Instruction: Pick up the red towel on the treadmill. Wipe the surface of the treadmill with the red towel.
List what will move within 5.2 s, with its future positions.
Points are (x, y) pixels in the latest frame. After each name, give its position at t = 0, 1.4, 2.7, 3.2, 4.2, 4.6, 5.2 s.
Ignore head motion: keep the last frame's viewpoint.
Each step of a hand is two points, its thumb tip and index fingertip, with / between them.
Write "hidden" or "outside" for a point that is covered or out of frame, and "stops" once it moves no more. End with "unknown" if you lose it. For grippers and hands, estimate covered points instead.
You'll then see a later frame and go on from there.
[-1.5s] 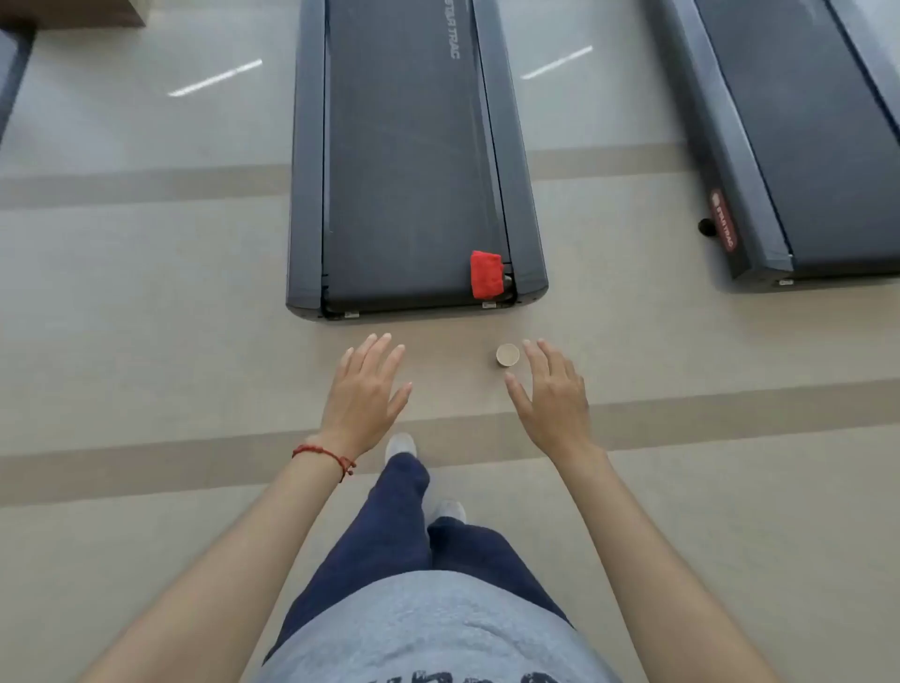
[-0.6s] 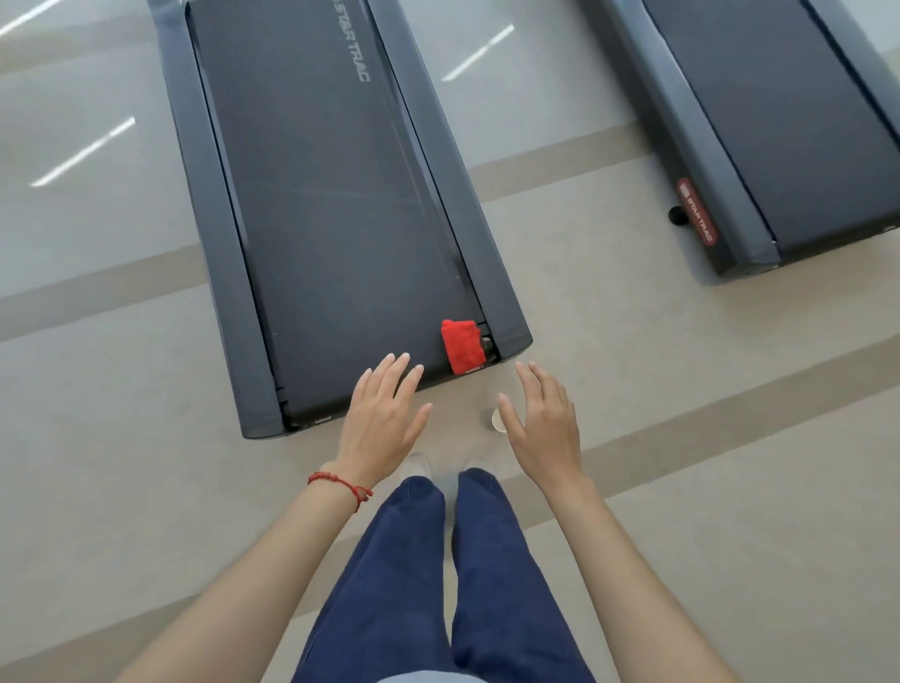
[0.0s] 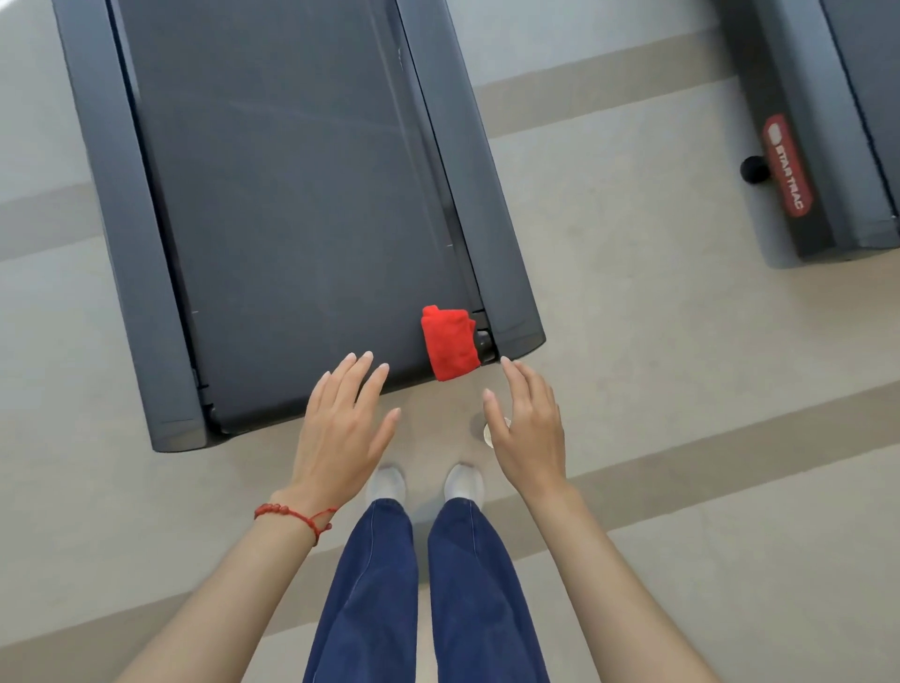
folded red towel: (450, 342) (442, 331) (428, 353) (363, 357) (326, 75) outside outside
left hand: (392, 406)/(379, 374) (408, 363)/(398, 345) (372, 369)/(362, 344) (244, 383)/(234, 342) (155, 201)/(103, 124) outside outside
right hand: (490, 392)/(505, 358) (424, 344)/(457, 323) (416, 361)/(451, 334) (340, 371)/(401, 319) (292, 97)/(369, 3) outside outside

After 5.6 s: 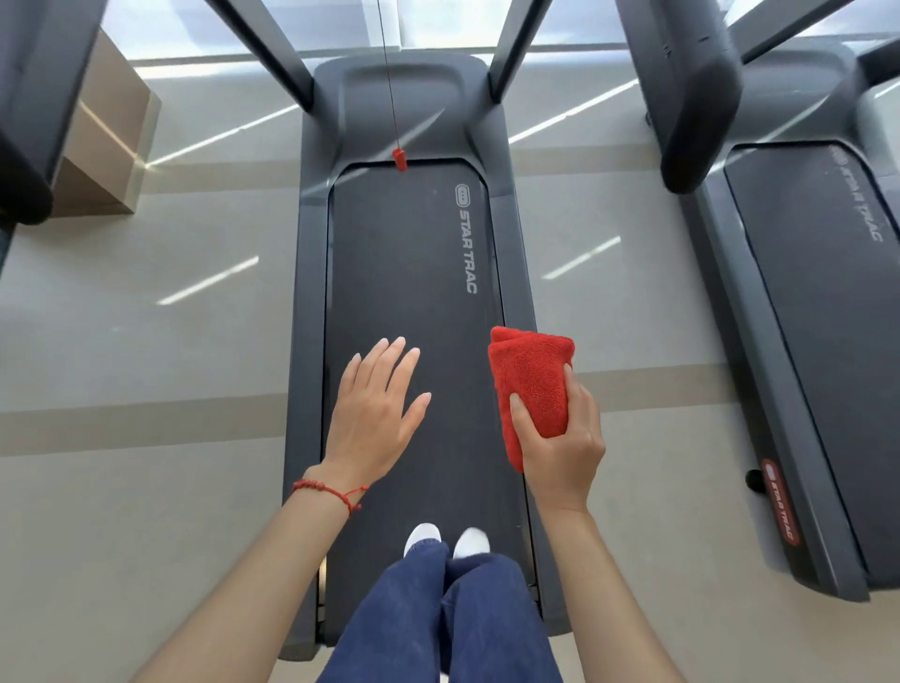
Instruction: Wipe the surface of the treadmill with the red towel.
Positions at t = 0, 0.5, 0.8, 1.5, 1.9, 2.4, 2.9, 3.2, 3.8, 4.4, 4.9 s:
folded red towel: (533, 387) (607, 285) (627, 225) (682, 66) (746, 8) outside outside outside outside outside outside
left hand: (423, 389)/(409, 356) (493, 280)/(474, 246) (516, 207)/(499, 177) (553, 62)/(554, 41) (616, 25)/(612, 7) (647, 22)/outside (636, 34)/outside (628, 28)/outside (623, 26)/outside outside outside
right hand: (512, 395)/(562, 365) (586, 290)/(639, 259) (606, 229)/(665, 199) (660, 58)/(741, 52) (727, 9)/outside outside outside outside outside outside outside

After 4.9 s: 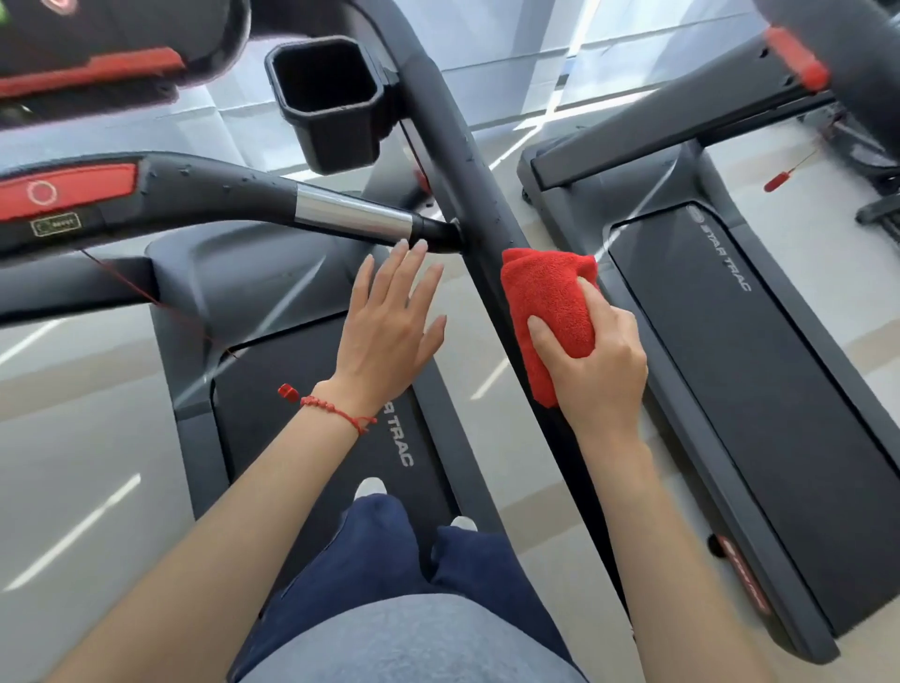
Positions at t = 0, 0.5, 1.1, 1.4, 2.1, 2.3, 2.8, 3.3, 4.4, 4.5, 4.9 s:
folded red towel: (550, 314) (533, 280) (505, 238) (501, 236) (460, 139) (443, 101) (456, 133) (376, 193) (277, 173) (267, 172) (233, 168)
left hand: (436, 310)/(427, 265) (391, 278)/(387, 222) (390, 275)/(386, 216) (392, 266)/(384, 213) (390, 252)/(384, 211) (387, 255)/(385, 209) (388, 255)/(386, 211) (311, 245)/(297, 193) (218, 257)/(168, 196) (195, 264)/(132, 202) (192, 282)/(126, 213)
right hand: (533, 319)/(578, 277) (519, 284)/(564, 248) (487, 241)/(531, 208) (485, 237)/(529, 205) (445, 138)/(478, 107) (428, 95)/(460, 71) (442, 133)/(473, 100) (369, 195)/(394, 149) (271, 199)/(285, 139) (262, 197)/(274, 137) (222, 196)/(237, 131)

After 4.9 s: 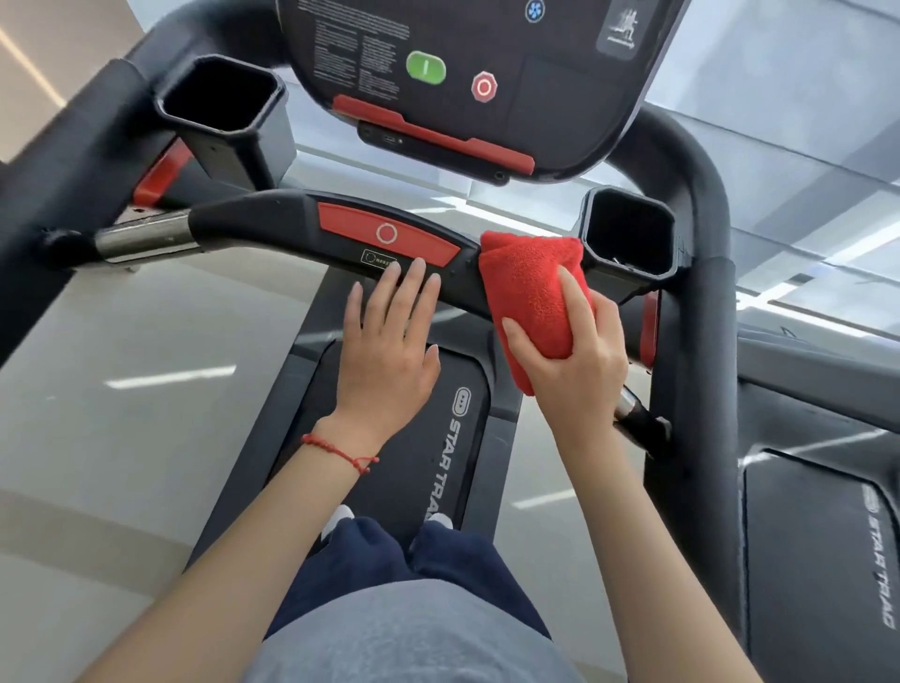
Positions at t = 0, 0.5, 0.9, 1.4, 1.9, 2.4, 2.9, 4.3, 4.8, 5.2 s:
folded red towel: (532, 300) (509, 282) (458, 254) (420, 233) (342, 209) (297, 202) (225, 193) (137, 211) (85, 213) (21, 161)
left hand: (425, 345)/(425, 276) (372, 326)/(368, 258) (336, 318)/(331, 246) (294, 305)/(283, 234) (262, 302)/(248, 229) (263, 302)/(244, 229) (191, 304)/(165, 225) (119, 319)/(87, 246) (91, 313)/(60, 249) (22, 291)/outside
right hand: (508, 317)/(556, 273) (477, 297)/(530, 257) (429, 270)/(480, 226) (393, 248)/(441, 205) (316, 227)/(362, 180) (269, 222)/(315, 175) (203, 219)/(245, 174) (116, 232)/(149, 191) (70, 243)/(96, 190) (0, 182)/(31, 124)

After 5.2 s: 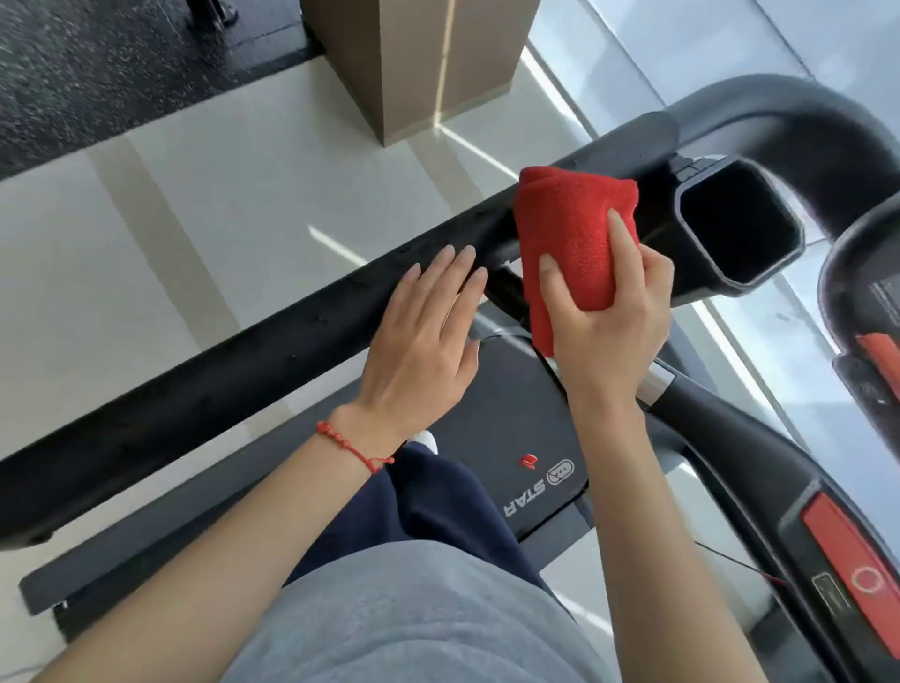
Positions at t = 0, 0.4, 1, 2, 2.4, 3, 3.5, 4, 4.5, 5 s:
folded red towel: (575, 244) (467, 219) (444, 234) (341, 286) (315, 306) (229, 355) (136, 402) (44, 446) outside (65, 458)
left hand: (463, 328)/(469, 268) (401, 322)/(386, 263) (390, 338)/(381, 271) (301, 415)/(277, 357) (288, 417)/(259, 360) (110, 505)/(65, 453) (114, 518)/(65, 459) (10, 565)/outside (33, 566)/outside (33, 566)/outside
right hand: (548, 256)/(610, 213) (442, 239)/(488, 181) (419, 260)/(464, 203) (321, 320)/(355, 250) (295, 341)/(326, 267) (207, 392)/(239, 314) (122, 441)/(151, 360) (25, 487)/(58, 401) outside (40, 494)/(82, 407)

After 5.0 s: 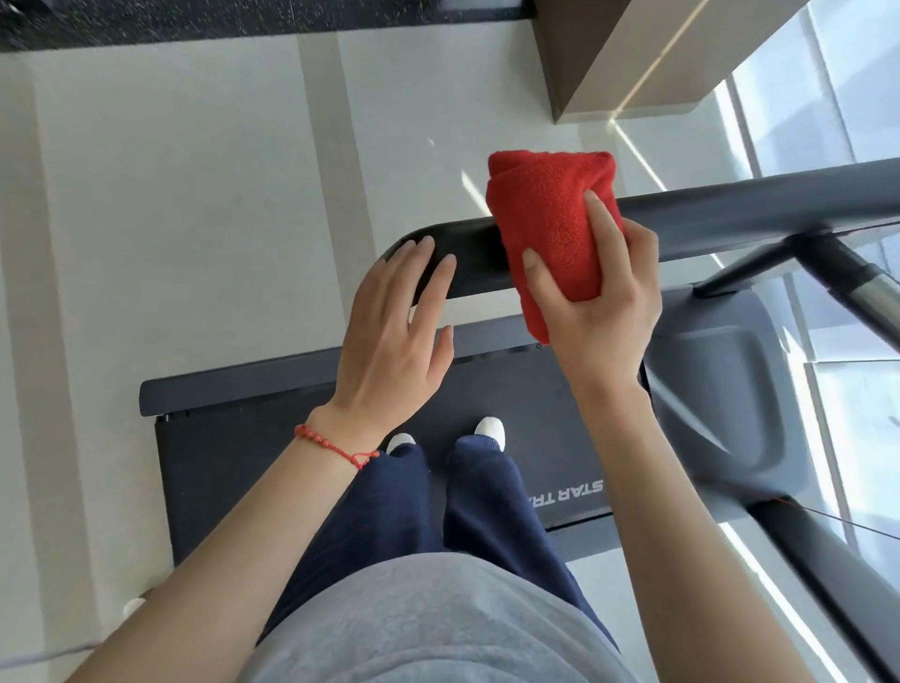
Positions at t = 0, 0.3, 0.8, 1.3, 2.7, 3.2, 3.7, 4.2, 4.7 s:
folded red towel: (553, 231) (634, 267) outside outside outside outside outside outside outside
left hand: (437, 316)/(439, 257) (515, 321)/(528, 264) (762, 313)/(775, 260) outside outside outside outside outside outside
right hand: (528, 250)/(583, 196) (614, 279)/(672, 230) (893, 319)/outside outside outside outside outside outside outside

